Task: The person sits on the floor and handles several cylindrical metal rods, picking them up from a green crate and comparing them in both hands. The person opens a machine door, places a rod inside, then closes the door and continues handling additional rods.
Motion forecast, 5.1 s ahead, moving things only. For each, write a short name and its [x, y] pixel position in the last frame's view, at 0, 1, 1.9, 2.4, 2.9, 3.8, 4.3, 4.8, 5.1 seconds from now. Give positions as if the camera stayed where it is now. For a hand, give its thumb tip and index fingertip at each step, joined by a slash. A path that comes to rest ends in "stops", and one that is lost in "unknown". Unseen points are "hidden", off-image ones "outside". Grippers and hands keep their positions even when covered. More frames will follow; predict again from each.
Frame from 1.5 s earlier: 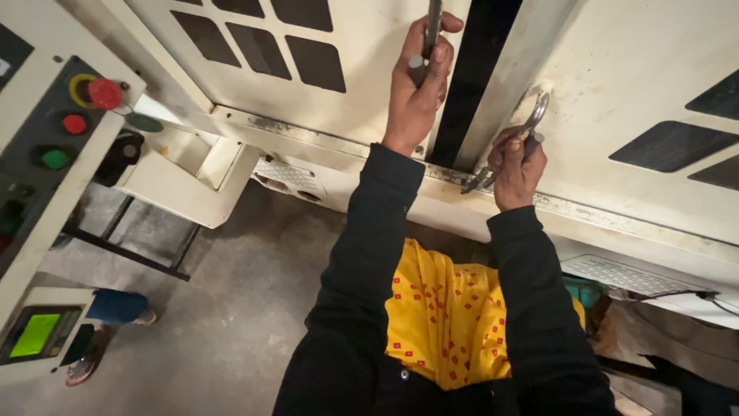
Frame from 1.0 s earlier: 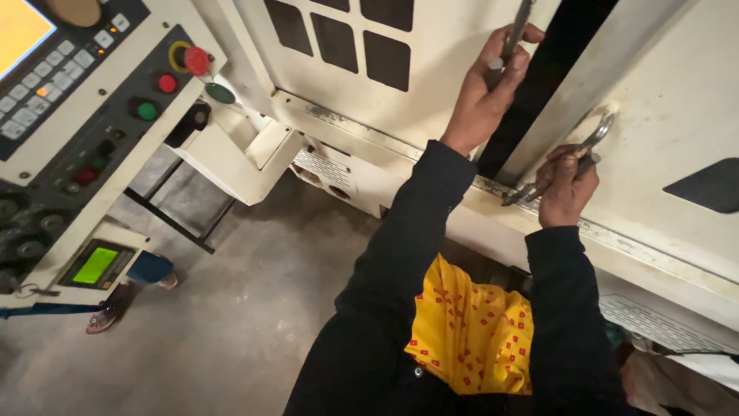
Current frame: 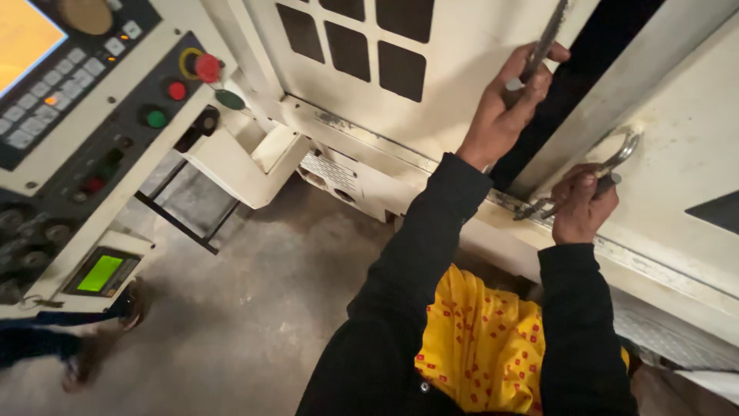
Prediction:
cream sliding machine door with windows: [410, 79] [420, 78] [412, 104] [420, 88] [350, 38] outside stops
cream sliding machine door with windows and latch: [676, 162] [681, 168] [686, 182] outside outside hidden hidden hidden hidden
dark unmachined metal rod: [513, 91] [516, 90] [512, 87] [520, 83] [387, 44] hidden hidden hidden hidden
dark unmachined metal rod: [587, 194] [585, 194] [575, 190] [598, 205] [714, 281] [541, 191] [485, 161] [487, 162] [485, 53]
shiny machined metal rod: hidden hidden hidden hidden hidden hidden hidden [429, 117] [405, 125]
left hand: [548, 82]/[560, 60] [553, 79]/[560, 60] [538, 82]/[528, 98] [547, 69]/[538, 76] [406, 24]/[406, 28] [336, 25]/[342, 23] outside [420, 116]/[437, 107] [400, 131]/[405, 117]
right hand: [594, 176]/[576, 174] [589, 173]/[576, 173] [586, 173]/[574, 180] [593, 191]/[576, 195] [736, 260]/[703, 263] [574, 194]/[582, 182] [491, 177]/[492, 158] [487, 171]/[498, 154] [466, 62]/[488, 52]

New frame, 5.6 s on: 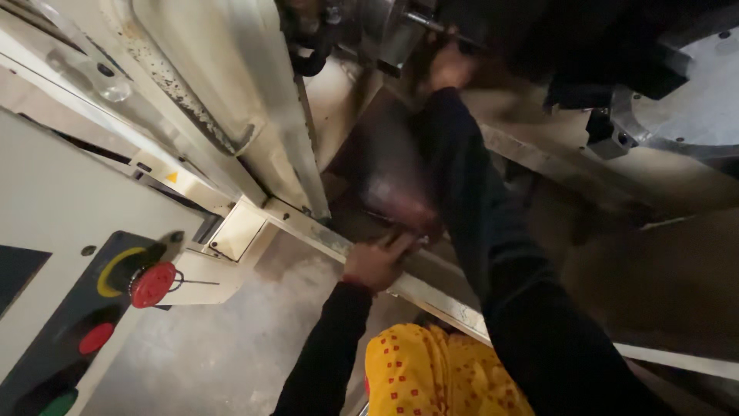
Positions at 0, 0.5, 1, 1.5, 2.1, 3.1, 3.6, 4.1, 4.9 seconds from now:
dark unmachined metal rod: [436, 27] [430, 22] [423, 18] [426, 26] hidden hidden hidden hidden hidden
shiny machined metal rod: [413, 243] [415, 234] [412, 235] [401, 235] [606, 393] [657, 399] [679, 401] [647, 403] [630, 394]
shiny machined metal rod: hidden hidden hidden hidden hidden outside [687, 414] [648, 415] [631, 406]
left hand: [405, 259]/[414, 232] [404, 255]/[413, 228] [401, 257]/[411, 226] [398, 245]/[401, 225] [627, 403]/[610, 382] outside [690, 413]/[679, 399] outside/[637, 389] outside/[619, 380]
right hand: [458, 36]/[472, 27] [427, 51]/[430, 44] [429, 33]/[417, 30] [426, 100]/[432, 86] [584, 410]/[601, 380] outside outside outside outside

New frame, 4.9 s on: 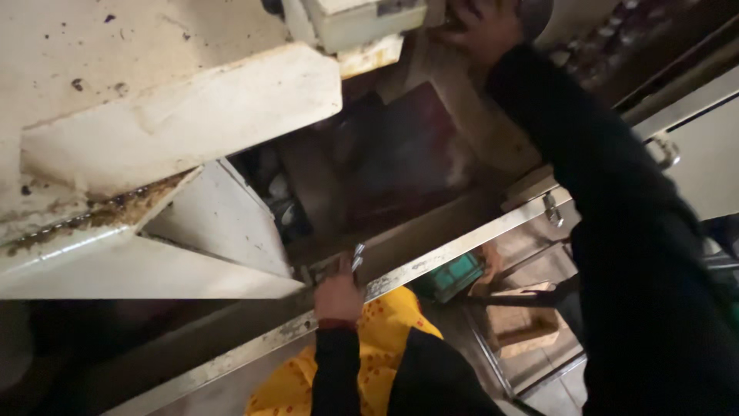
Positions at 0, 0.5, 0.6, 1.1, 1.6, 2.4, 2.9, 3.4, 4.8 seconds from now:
cream sliding machine door with windows and latch: [707, 156] [707, 156] [707, 156] [707, 156] [707, 156] [707, 156] [707, 156] [600, 204] [316, 298]
shiny machined metal rod: [357, 253] [357, 260] [359, 258] [362, 256] [361, 256] [364, 261] [361, 245] [354, 247] outside
shiny machined metal rod: [357, 263] [357, 270] [359, 268] [363, 266] [361, 266] [364, 269] [361, 254] [354, 257] outside
left hand: [359, 281]/[345, 251] [362, 287]/[349, 255] [360, 281]/[352, 257] [362, 279]/[357, 254] [362, 285]/[352, 256] [365, 287]/[355, 255] [361, 265]/[349, 245] [353, 262]/[348, 247] outside
right hand: [461, 49]/[438, 27] [452, 50]/[437, 30] [451, 54]/[438, 32] [457, 54]/[439, 32] [436, 51]/[434, 16] [411, 42]/[405, 43] [397, 50]/[395, 51] [518, 166]/[524, 152] [314, 243]/[339, 219]

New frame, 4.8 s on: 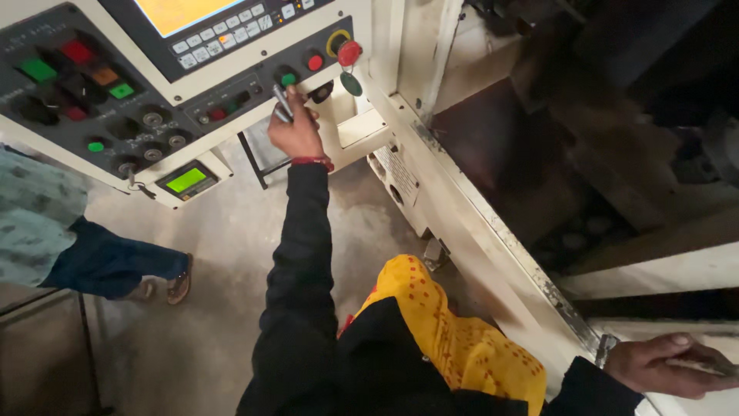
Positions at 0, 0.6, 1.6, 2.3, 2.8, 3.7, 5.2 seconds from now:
cream sliding machine door with windows: [418, 52] [418, 52] [522, 103] [565, 186] [604, 305] stops
cream sliding machine door with windows and latch: [687, 364] [710, 368] [738, 415] [704, 393] outside stops
shiny machined metal rod: [282, 101] [390, 54] [536, 118] [696, 253] [503, 337] [480, 397] outside
shiny machined metal rod: [281, 114] [385, 61] [546, 117] [707, 252] [506, 344] [497, 396] outside
left hand: [292, 89]/[306, 101] [404, 40]/[390, 33] [556, 120]/[564, 121] [698, 276]/[722, 235] [516, 286]/[524, 282] [493, 377]/[502, 364] outside
right hand: [681, 337]/outside [656, 329]/[717, 368] [638, 323]/[701, 354] [636, 321]/[714, 340] [552, 356]/[584, 352] [500, 392]/[499, 380] outside

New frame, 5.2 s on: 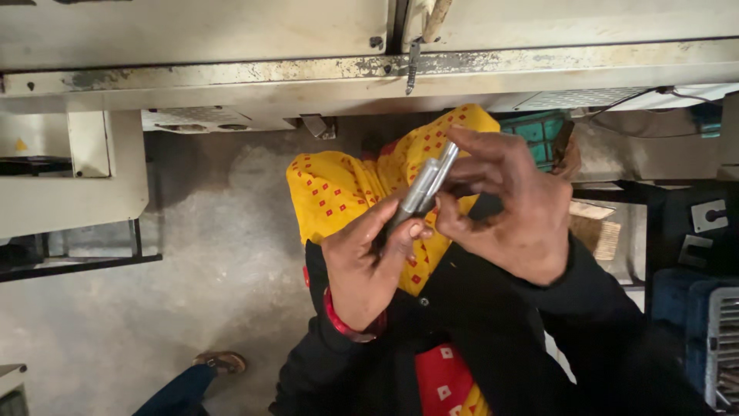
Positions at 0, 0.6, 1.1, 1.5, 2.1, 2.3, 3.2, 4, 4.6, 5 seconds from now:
shiny machined metal rod: [413, 194] [400, 186] [416, 201] [412, 195] [409, 197] [409, 196] [414, 208] [399, 205] [416, 212] [422, 214]
shiny machined metal rod: [436, 179] [422, 194] [438, 200] [434, 197] [433, 205] [434, 205] [434, 197] [428, 206] [428, 212] [420, 213]
left hand: [417, 224]/[415, 194] [404, 221]/[414, 195] [413, 230]/[425, 210] [412, 231]/[417, 202] [411, 229]/[418, 206] [410, 230]/[419, 206] [416, 234]/[401, 198] [406, 234]/[402, 200] [419, 232]/[395, 188] [422, 236]/[396, 189]
right hand: [442, 188]/[465, 132] [432, 200]/[445, 129] [447, 171]/[460, 141] [438, 207]/[447, 140] [459, 178]/[455, 154] [446, 196]/[444, 147] [438, 211]/[441, 152] [448, 197]/[433, 159] [424, 220]/[433, 168] [429, 215]/[439, 178]

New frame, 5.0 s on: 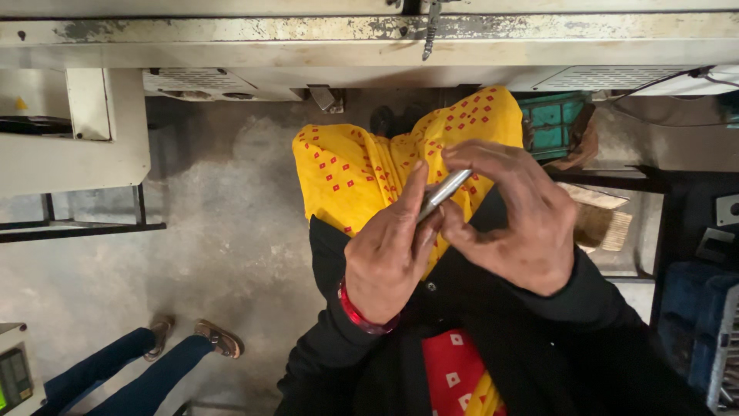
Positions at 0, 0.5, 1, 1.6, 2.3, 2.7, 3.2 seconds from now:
shiny machined metal rod: [441, 194] [442, 195] [433, 202] [438, 193] [431, 195] [401, 188] [398, 191]
shiny machined metal rod: [439, 193] [429, 194] [459, 202] [462, 211] [461, 219] [447, 208] [449, 200]
left hand: [438, 218]/[416, 166] [436, 215]/[417, 166] [427, 221]/[424, 172] [434, 215]/[418, 176] [431, 216]/[416, 181] [411, 212]/[406, 186] [420, 219]/[411, 182]
right hand: [449, 196]/[463, 156] [457, 207]/[462, 154] [448, 200]/[451, 169] [442, 207]/[445, 147] [516, 128]/[504, 120] [464, 215]/[456, 175] [447, 216]/[463, 155]

